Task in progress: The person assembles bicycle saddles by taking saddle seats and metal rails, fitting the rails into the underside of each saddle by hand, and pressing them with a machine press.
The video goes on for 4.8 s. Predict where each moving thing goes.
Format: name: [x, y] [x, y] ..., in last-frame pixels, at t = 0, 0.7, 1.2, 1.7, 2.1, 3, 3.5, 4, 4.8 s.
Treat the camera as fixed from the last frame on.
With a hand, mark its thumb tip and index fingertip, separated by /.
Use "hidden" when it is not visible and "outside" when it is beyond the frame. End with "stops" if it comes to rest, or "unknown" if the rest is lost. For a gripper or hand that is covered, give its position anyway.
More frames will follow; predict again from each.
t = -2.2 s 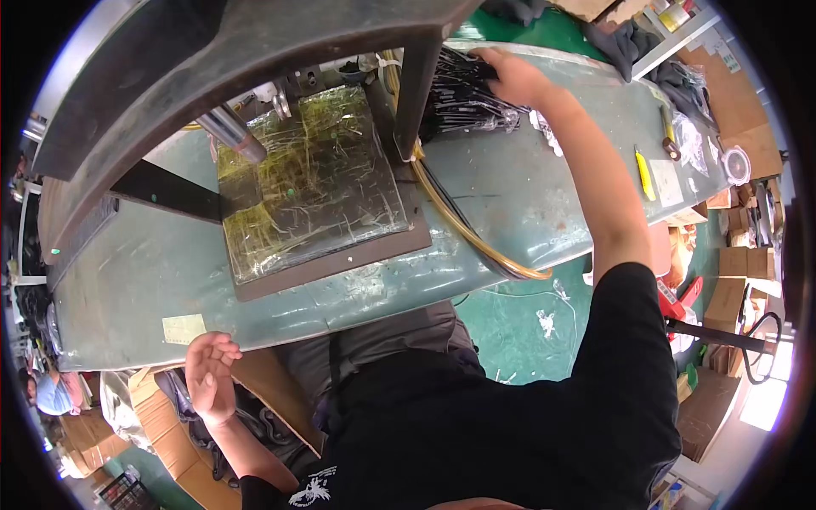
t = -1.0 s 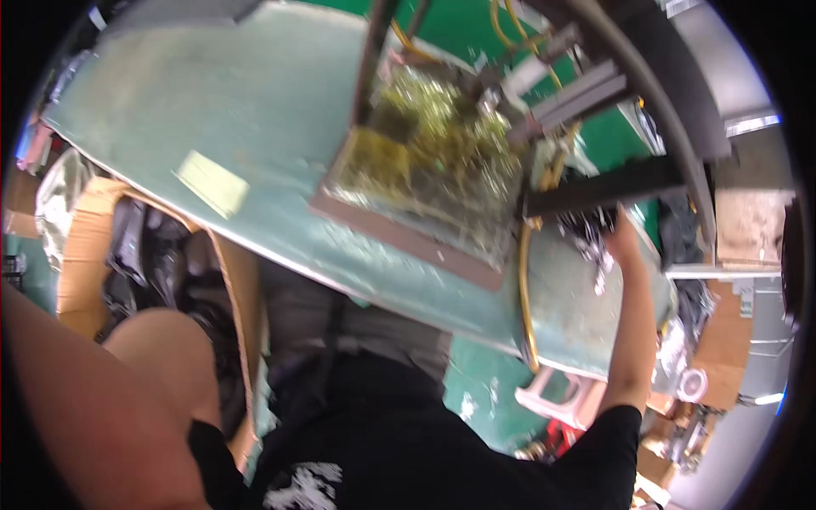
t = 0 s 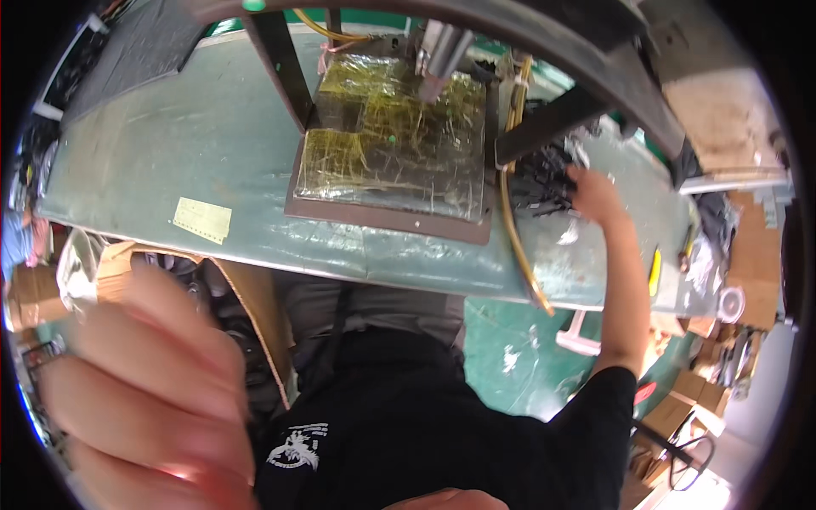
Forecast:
black bicycle saddle: hidden hidden hidden hidden hidden hidden hidden [385, 216] [419, 298]
black metal saddle rail: hidden hidden hidden hidden hidden hidden hidden [584, 262] [441, 335]
left hand: outside outside/[266, 484] [259, 464]/[244, 400] unknown
right hand: [575, 191]/[569, 178] [561, 244]/[570, 245] [563, 319]/[563, 320] [574, 350]/[583, 332] [567, 270]/[575, 251] [574, 243]/[581, 218] [577, 239]/[583, 223] [580, 281]/[600, 264] [457, 323]/[459, 314]

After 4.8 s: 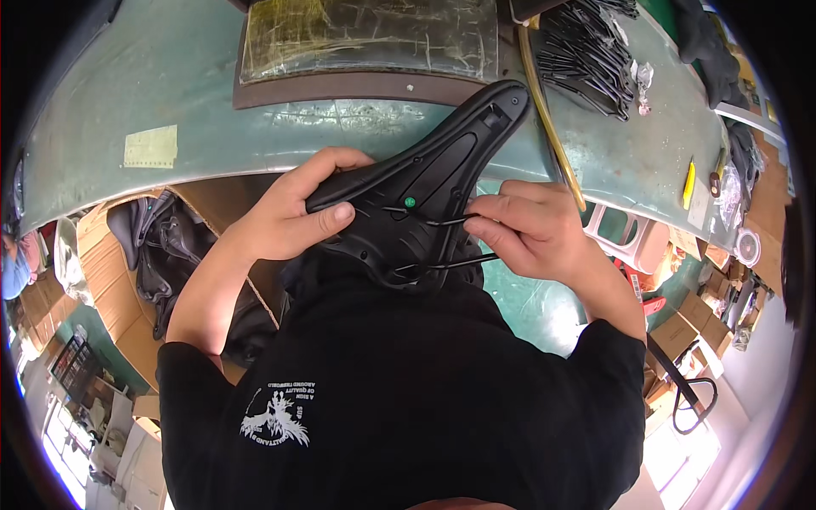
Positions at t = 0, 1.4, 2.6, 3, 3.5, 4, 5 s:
black bicycle saddle: [418, 189] [393, 9] [582, 171] hidden hidden hidden hidden
black metal saddle rail: [453, 240] [397, 2] [583, 116] hidden hidden hidden hidden
black bicycle saddle: hidden hidden hidden hidden [176, 233] [140, 242] [322, 173]
black metal saddle rail: hidden hidden hidden hidden hidden [661, 110] [550, 153]
left hand: [353, 211]/[367, 169] [366, 4]/[339, 7] [364, 158]/[396, 110] [190, 191]/[202, 164] [197, 242]/[192, 251] [145, 228]/[127, 242] [302, 158]/[275, 109]
right hand: [474, 222]/[476, 209] [418, 30]/outside [549, 124]/[561, 91] [652, 22]/[664, 28] [614, 101]/[626, 62] [651, 118]/[645, 120] [538, 129]/[524, 101]

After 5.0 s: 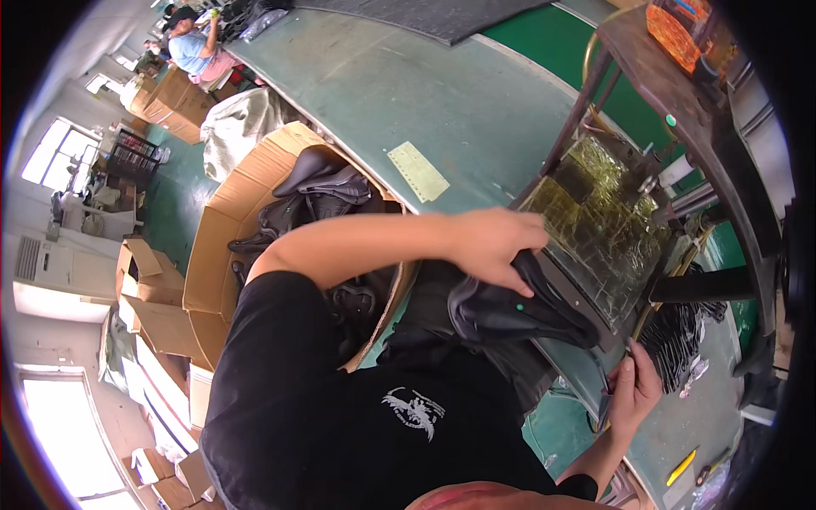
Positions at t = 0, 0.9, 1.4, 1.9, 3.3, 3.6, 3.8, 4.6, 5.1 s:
black bicycle saddle: [520, 306] [518, 358] [517, 361] [520, 357] [594, 265] [675, 371] [744, 332] hidden hidden
black metal saddle rail: [618, 376] [517, 390] [494, 385] [520, 377] [595, 257] hidden hidden hidden hidden
black bicycle saddle: hidden hidden hidden hidden hidden hidden hidden [326, 221] [300, 184]
left hand: [519, 290]/[529, 255] [480, 344]/[511, 323] [483, 349]/[521, 339] [507, 342]/[534, 331] [575, 237]/[588, 217] [592, 271]/[602, 259] [549, 250]/[561, 236] [347, 219]/[345, 230] [315, 173]/[320, 172]
right hand: [621, 360]/[624, 342] [531, 391]/[536, 374] [507, 391]/[514, 376] [530, 363]/[541, 353] [623, 304]/[650, 272] [626, 356]/[656, 350] [731, 342]/[720, 344] [667, 387]/[684, 366] [671, 383]/[684, 355]

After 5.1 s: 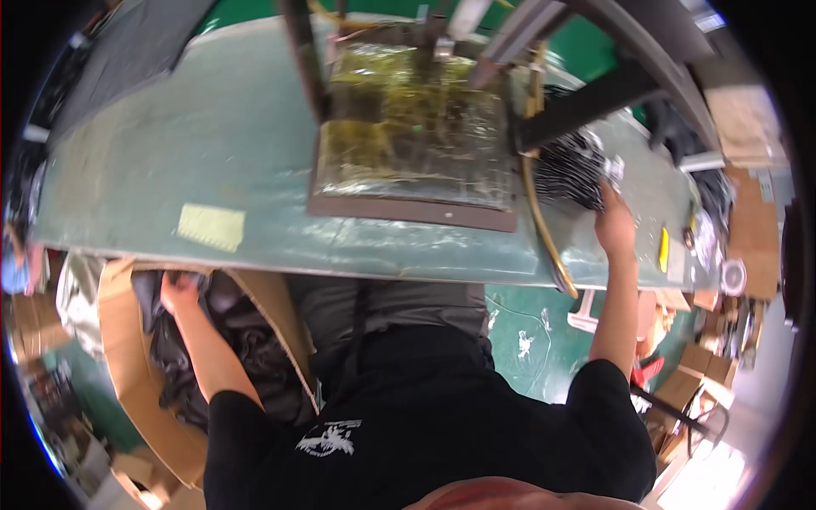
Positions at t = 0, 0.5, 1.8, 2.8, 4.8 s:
black bicycle saddle: [179, 280] [269, 182] [433, 321] [451, 180] hidden
black metal saddle rail: hidden [595, 191] [427, 354] [452, 186] hidden
left hand: [182, 262]/[186, 257] [281, 254]/[262, 235] [394, 324]/[410, 292] [430, 174]/[422, 164] [240, 315]/[227, 325]
right hand: [616, 218]/[612, 187] [604, 209]/[612, 175] [449, 338]/[444, 329] [462, 194]/[485, 158] [616, 215]/[623, 186]

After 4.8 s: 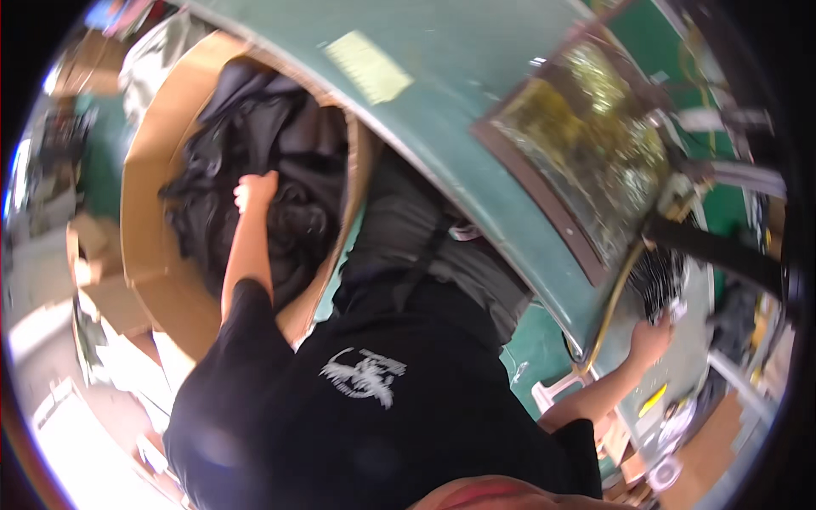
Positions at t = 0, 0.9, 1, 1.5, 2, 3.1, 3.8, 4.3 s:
black bicycle saddle: hidden [275, 139] [269, 152] [408, 86] [512, 175] [504, 295] [512, 291] [500, 292]
black metal saddle rail: hidden [638, 300] [640, 303] [660, 311] [615, 296] [509, 325] [511, 319] [499, 322]
left hand: [263, 174]/[240, 178] [271, 124]/[275, 129] [247, 128]/[254, 131] [393, 170]/[392, 152] [487, 145]/[491, 102] [471, 279]/[501, 253] [473, 279]/[504, 252] [476, 276]/[498, 256]
right hand: [652, 316]/[671, 299] [630, 327]/[656, 309] [634, 327]/[656, 310] [655, 341]/[674, 316] [600, 345]/[629, 294] [527, 316]/[534, 308] [529, 317]/[536, 306] [510, 318]/[520, 308]

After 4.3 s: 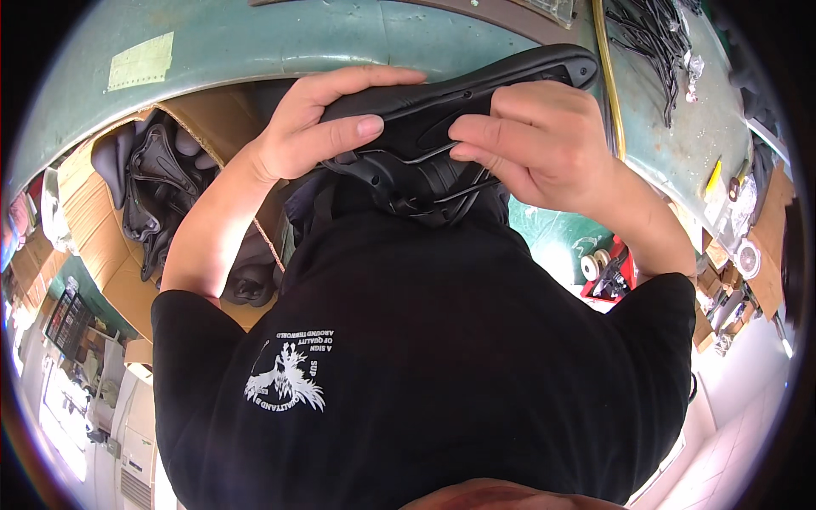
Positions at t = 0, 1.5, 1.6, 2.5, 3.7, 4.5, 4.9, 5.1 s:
black bicycle saddle: [433, 127] outside outside [610, 88] hidden hidden hidden hidden
black metal saddle rail: [446, 172] hidden hidden [632, 55] hidden hidden hidden hidden
black bicycle saddle: hidden hidden hidden hidden hidden [275, 234] [76, 204] outside
black metal saddle rail: hidden hidden hidden hidden [712, 137] [653, 67] outside [596, 16]
left hand: [372, 131]/[409, 86] outside unknown

